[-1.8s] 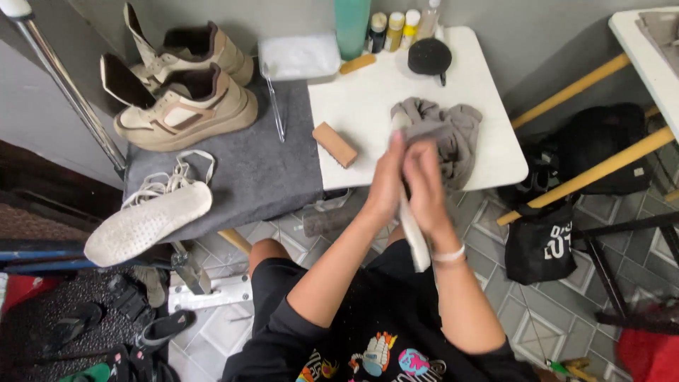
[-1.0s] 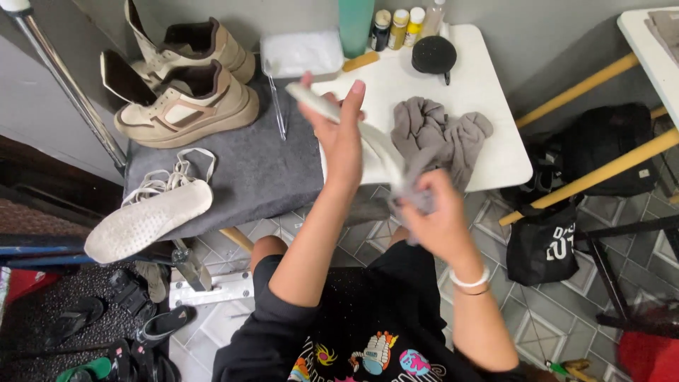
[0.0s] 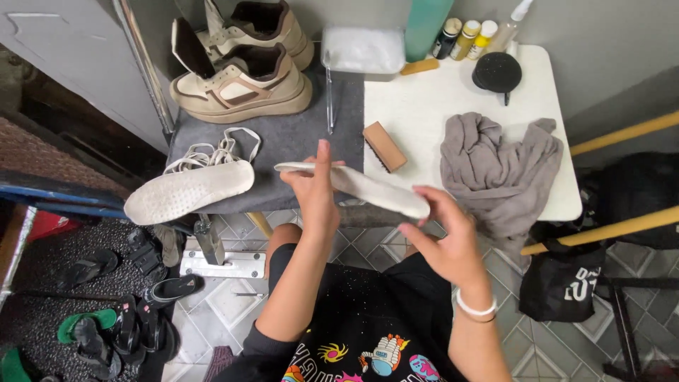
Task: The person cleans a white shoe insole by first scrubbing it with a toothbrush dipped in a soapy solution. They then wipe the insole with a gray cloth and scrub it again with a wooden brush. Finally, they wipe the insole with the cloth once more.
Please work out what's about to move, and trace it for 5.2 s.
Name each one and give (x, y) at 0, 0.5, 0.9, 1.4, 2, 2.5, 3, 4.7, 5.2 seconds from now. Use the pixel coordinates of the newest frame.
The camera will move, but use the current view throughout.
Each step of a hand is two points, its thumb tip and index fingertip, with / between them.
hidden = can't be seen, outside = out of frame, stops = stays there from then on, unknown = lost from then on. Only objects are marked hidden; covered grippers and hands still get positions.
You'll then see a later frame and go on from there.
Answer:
white insole: (353, 186) (298, 194) (194, 191) (226, 167) stops
left hand: (327, 145)/(303, 158) (239, 207)/(217, 191) (140, 221)/(119, 220) (165, 181)/(141, 165) (316, 273)/(303, 253) (289, 251)/(288, 233) (303, 245)/(293, 232) unknown
right hand: (401, 227)/(416, 190) (351, 205)/(357, 178) (241, 187)/(241, 154) (284, 180)/(283, 151) (397, 269)/(394, 250) (359, 317)/(342, 296) (382, 299)/(377, 283) (379, 297)/(366, 282) unknown

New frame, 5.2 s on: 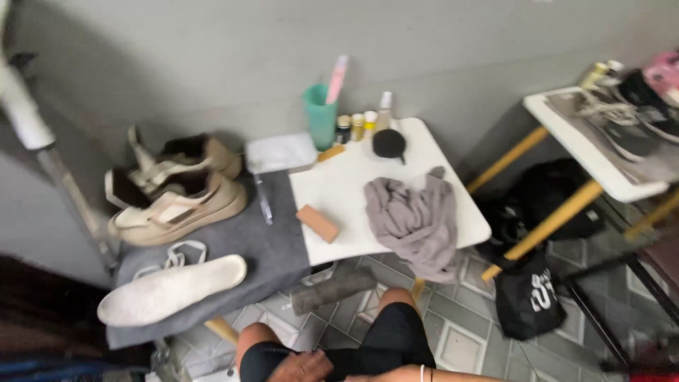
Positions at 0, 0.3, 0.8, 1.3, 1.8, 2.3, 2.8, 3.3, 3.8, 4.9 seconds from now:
white insole: (173, 290) (173, 290) (173, 290) (173, 290) (177, 293) (149, 273) (233, 276) (255, 198) (295, 178) (296, 179)
wooden brush: (317, 223) (317, 223) (317, 223) (317, 223) (313, 211) (317, 217) (334, 206) (299, 193) (292, 215) (299, 222)
left hand: (306, 354)/(319, 357) (319, 356)/(323, 341) outside/(311, 370) (140, 339)/(127, 369) (121, 308)/(98, 311) (87, 327)/(78, 324) (273, 326)/(263, 299) (270, 224)/(260, 220) (297, 190)/(289, 188) (296, 186)/(288, 186)

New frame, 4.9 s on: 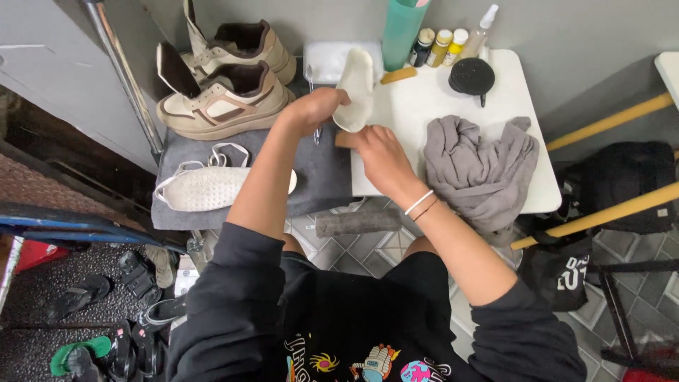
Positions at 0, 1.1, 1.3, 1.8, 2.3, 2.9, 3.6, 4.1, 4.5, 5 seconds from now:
white insole: (355, 90) (353, 94) (355, 93) (353, 94) (344, 75) (349, 84) (340, 81) (346, 92) (365, 173) (350, 209)
wooden brush: (352, 140) (344, 170) (354, 205) (352, 186) (358, 160) (365, 131) (359, 121) (373, 201) (361, 192) (362, 199)
left hand: (358, 97)/(346, 97) (356, 101)/(343, 100) (353, 101)/(340, 100) (355, 102)/(343, 100) (350, 86)/(337, 86) (351, 93)/(335, 94) (345, 89)/(329, 91) (344, 104)/(338, 99) (341, 168)/(349, 151) (346, 182)/(351, 173)
right hand: (357, 149)/(353, 142) (351, 178)/(338, 167) (361, 207)/(346, 195) (360, 195)/(346, 182) (360, 118)/(355, 118) (374, 140)/(370, 132) (366, 130)/(362, 123) (381, 201)/(363, 192) (362, 199)/(362, 172) (352, 211)/(360, 187)

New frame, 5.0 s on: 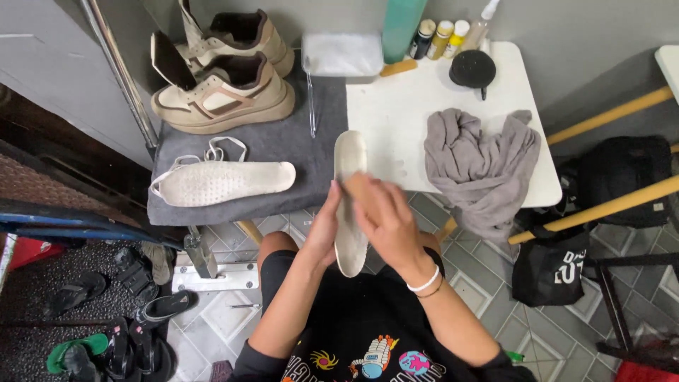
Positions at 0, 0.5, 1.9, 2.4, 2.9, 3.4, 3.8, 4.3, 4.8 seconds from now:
white insole: (350, 204) (338, 233) (344, 239) (351, 231) (338, 224) (327, 221) (326, 232) (326, 244) (337, 247)
wooden brush: (362, 193) (351, 232) (354, 231) (400, 180) (376, 199) (369, 256) (395, 215) (392, 199) (373, 193)
left hand: (346, 175)/(350, 167) (326, 197)/(356, 205) (346, 190)/(357, 196) (335, 201)/(352, 195) (317, 195)/(340, 193) (331, 199)/(342, 199) (330, 217)/(337, 221) (332, 215)/(343, 234) (333, 209)/(346, 238)
right hand: (352, 205)/(360, 181) (347, 237)/(350, 218) (347, 230)/(364, 214) (385, 184)/(400, 170) (362, 207)/(373, 188) (364, 262)/(367, 238) (394, 219)/(401, 197) (388, 199)/(404, 170) (370, 194)/(376, 162)

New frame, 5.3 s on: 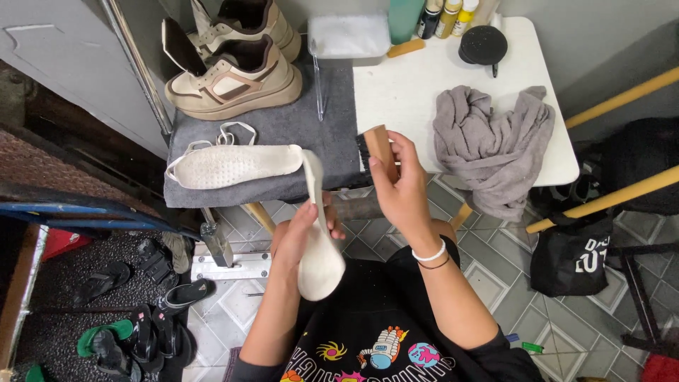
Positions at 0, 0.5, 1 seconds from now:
white insole: (317, 226) (296, 229) (322, 211)
gray cloth: (492, 146) (492, 146) (496, 130)
wooden brush: (379, 153) (318, 132) (321, 129)
left hand: (315, 203)/(329, 204) (297, 202)/(301, 189) (328, 208)/(340, 192)
right hand: (370, 160)/(383, 133) (322, 141)/(327, 116) (435, 93)/(435, 74)

